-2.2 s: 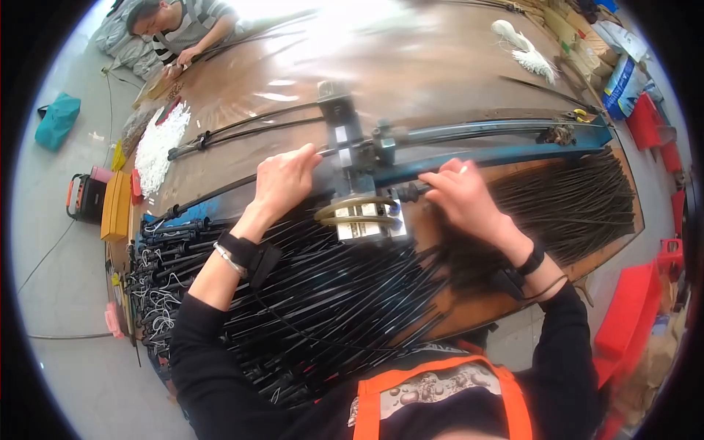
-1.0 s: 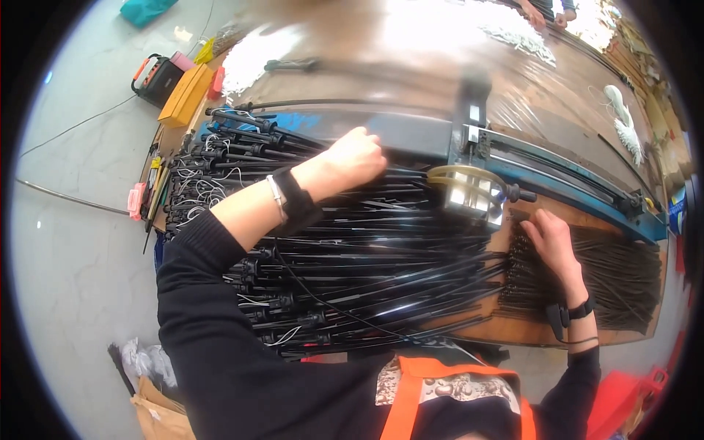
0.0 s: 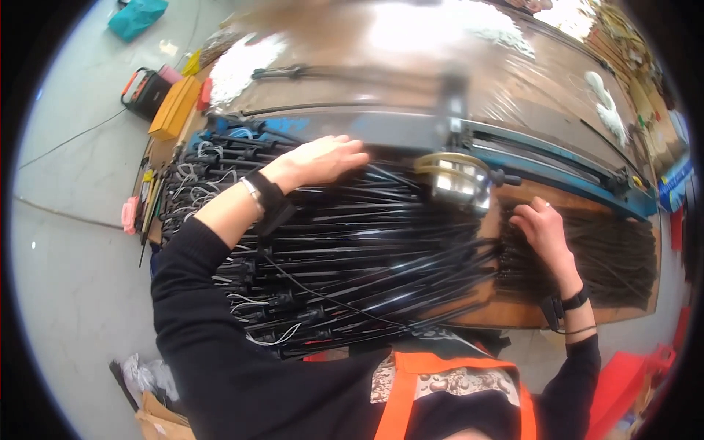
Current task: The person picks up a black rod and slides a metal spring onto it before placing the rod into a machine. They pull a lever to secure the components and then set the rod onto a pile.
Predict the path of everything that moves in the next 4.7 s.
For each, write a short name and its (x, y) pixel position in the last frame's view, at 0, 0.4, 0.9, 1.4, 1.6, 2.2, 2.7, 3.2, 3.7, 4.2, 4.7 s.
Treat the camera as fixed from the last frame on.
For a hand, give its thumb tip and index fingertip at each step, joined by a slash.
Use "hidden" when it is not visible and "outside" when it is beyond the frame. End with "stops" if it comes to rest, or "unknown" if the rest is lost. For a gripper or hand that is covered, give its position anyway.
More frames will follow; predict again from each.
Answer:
black rod: (321, 150) (316, 109) (395, 74) (455, 136) (461, 149) (525, 141) (495, 110) (453, 127) (299, 52) (258, 95) (253, 97)
long metal spring: hidden hidden hidden (583, 202) (561, 199) (598, 207) (582, 207) (543, 194) (494, 75) (432, 44) (399, 73)
left hand: (340, 161)/(352, 160) (335, 113)/(359, 95) (422, 86)/(450, 81) (483, 152)/(519, 147) (480, 164)/(507, 158) (543, 164)/(555, 161) (504, 128)/(525, 127) (459, 133)/(483, 128) (331, 39)/(326, 27) (273, 89)/(268, 80) (273, 89)/(267, 81)
right hand: (518, 219)/(522, 213) (515, 216)/(514, 208) (543, 206)/(537, 203) (561, 189)/(563, 175) (541, 193)/(549, 168) (585, 196)/(594, 180) (580, 207)/(582, 198) (529, 186)/(538, 170) (460, 100)/(458, 95) (414, 102)/(415, 100) (395, 114)/(396, 111)

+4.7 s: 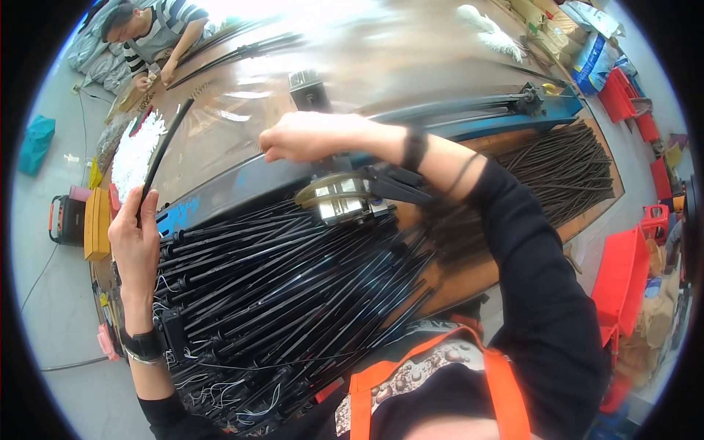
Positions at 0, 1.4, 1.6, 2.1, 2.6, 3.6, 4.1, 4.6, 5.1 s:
black rod: (140, 209) (231, 171) (240, 165) (251, 150) (206, 167) hidden hidden hidden hidden
black rod: hidden hidden hidden hidden hidden (328, 294) (356, 223) (415, 134) (414, 131)
long metal spring: (259, 110) (404, 111) (390, 120) hidden hidden hidden hidden hidden hidden
long metal spring: hidden hidden hidden hidden hidden (488, 189) (490, 192) (524, 142) (523, 156)
left hand: (150, 193)/(144, 186) (288, 149)/(282, 153) (288, 146)/(280, 149) (275, 142)/(271, 145) (237, 167)/(236, 161) (393, 260)/(394, 244) (397, 211)/(407, 204) (436, 139)/(454, 127) (417, 133)/(438, 120)
right hand: (269, 154)/(270, 150) (435, 111)/(426, 101) (429, 146)/(418, 129) (396, 170)/(391, 160) (443, 222)/(448, 210) (450, 207)/(442, 204) (449, 210)/(450, 172) (501, 141)/(505, 120) (485, 143)/(491, 123)

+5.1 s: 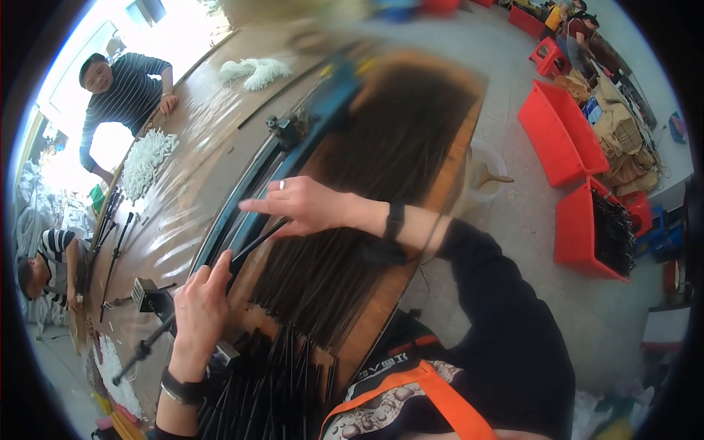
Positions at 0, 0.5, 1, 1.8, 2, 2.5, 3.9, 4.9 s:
black rod: (200, 293) (169, 338) (134, 372) (154, 404) (166, 397) (176, 345) (148, 345) (117, 303)
long metal spring: (308, 201) (255, 256) (194, 252) (143, 300) (182, 274) (211, 242) hidden hidden
left hand: (212, 279)/(216, 255) (175, 335)/(173, 313) (131, 372)/(121, 359) (144, 413)/(136, 407) (158, 399)/(151, 392) (173, 337)/(172, 339) (152, 348)/(149, 344) (269, 390)/(259, 371)
right hand: (261, 234)/(251, 213) (233, 281)/(218, 266) (220, 253)/(210, 244) (168, 312)/(166, 309) (190, 261)/(189, 261) (219, 224)/(222, 221) (303, 309)/(294, 289) (283, 314)/(285, 305)

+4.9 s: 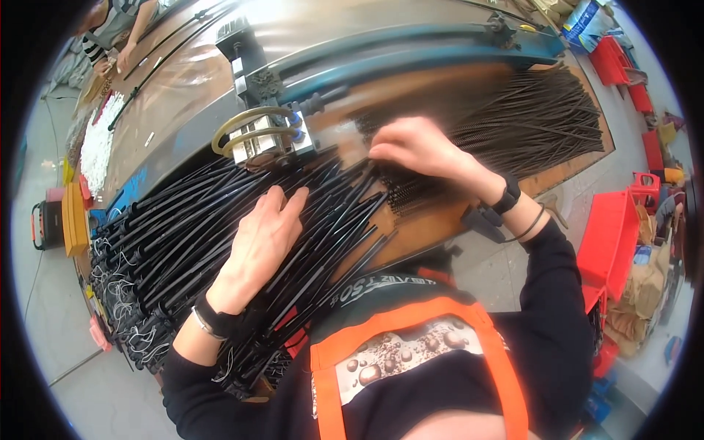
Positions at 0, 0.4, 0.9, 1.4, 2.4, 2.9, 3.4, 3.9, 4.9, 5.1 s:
black rod: (280, 236) (282, 232) (299, 184) (283, 88) (183, 137) (193, 150) (137, 136) (108, 193) (195, 130) (195, 132)
long metal spring: (424, 143) (438, 144) (442, 115) (488, 82) (393, 62) (392, 100) (358, 40) (213, 33) (363, 43) (356, 45)
left hand: (293, 221)/(302, 191) (306, 210)/(312, 196) (343, 156)/(347, 144) (378, 64)/(399, 51) (231, 104)/(253, 74) (231, 132)/(256, 98) (153, 114)/(157, 93) (91, 187)/(86, 178) (219, 99)/(211, 105) (226, 98)/(218, 106)
right hand: (375, 152)/(378, 147) (394, 149)/(386, 148) (414, 129)/(414, 90) (457, 72)/(464, 47) (392, 56)/(386, 46) (366, 91)/(357, 82) (392, 64)/(390, 47) (229, 80)/(227, 72) (395, 35)/(398, 34) (391, 37)/(393, 34)

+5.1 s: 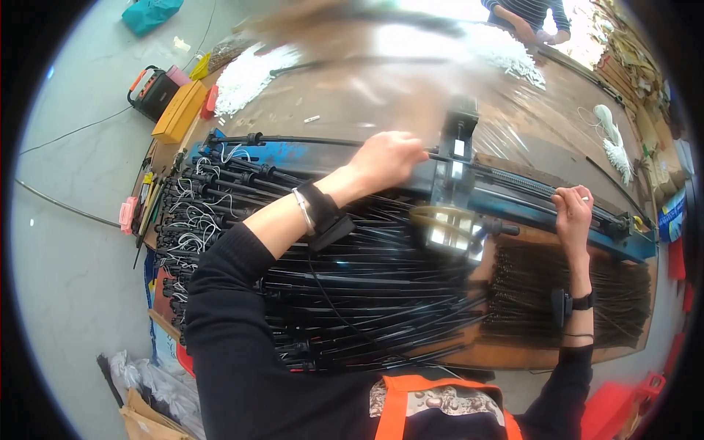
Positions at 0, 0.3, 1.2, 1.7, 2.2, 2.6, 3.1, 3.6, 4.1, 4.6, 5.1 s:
black rod: (352, 143) (346, 144) (353, 117) (343, 101) (343, 101) (343, 101) (343, 101) (343, 101) (343, 101) (343, 101) hidden
black rod: hidden hidden hidden hidden (359, 324) (359, 298) (431, 290) (529, 211) (551, 219) (551, 224) (512, 181)
long metal spring: hidden hidden hidden hidden hidden (532, 293) (519, 314) (580, 287) (610, 285) (606, 286) (586, 272)
left hand: (424, 156)/(411, 154) (417, 156)/(405, 155) (398, 132)/(398, 128) (392, 272)/(382, 270) (409, 304)/(412, 298) (411, 304)/(426, 293) (474, 302)/(488, 295) (535, 230)/(548, 225) (559, 232)/(578, 231) (558, 238)/(576, 236) (523, 195)/(540, 191)
right hand: (556, 195)/(558, 194) (555, 203)/(554, 190) (502, 281)/(512, 275) (498, 296)/(506, 286) (505, 297)/(501, 278) (500, 297)/(496, 278) (502, 308)/(507, 288) (574, 273)/(590, 251) (614, 270)/(620, 266) (606, 270)/(612, 265) (589, 266)/(587, 257)

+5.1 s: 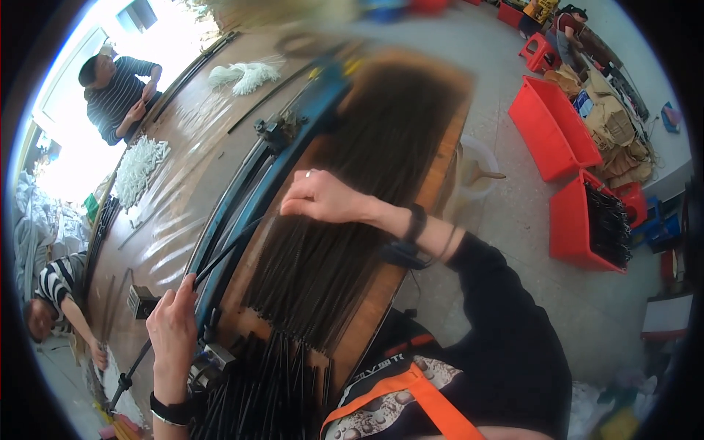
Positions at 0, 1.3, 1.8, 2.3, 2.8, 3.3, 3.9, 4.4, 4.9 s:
black rod: (171, 313) (174, 339) (116, 381) (145, 432) (155, 423) (157, 385) (163, 380) (164, 367) (132, 377)
long metal spring: (303, 200) (261, 238) (176, 243) (131, 297) (173, 281) (203, 252) (189, 283) hidden hidden
black machine lever: (211, 323) (211, 323) (211, 323) (211, 323) (211, 323) (211, 323) (211, 323) (230, 313) (228, 295)
left hand: (187, 297)/(187, 276) (177, 363)/(173, 336) (119, 381)/(110, 373) (143, 426)/(138, 423) (155, 406)/(149, 402) (167, 347)/(168, 350) (171, 342)/(173, 347) (169, 340)/(170, 346) (141, 359)/(135, 354)
right hand: (283, 210)/(278, 204) (232, 300)/(223, 285) (196, 268)/(192, 263) (165, 328)/(155, 324) (182, 263)/(179, 269) (214, 225)/(211, 225) (216, 258)/(199, 259) (234, 305)/(222, 301) (296, 298)/(288, 301)

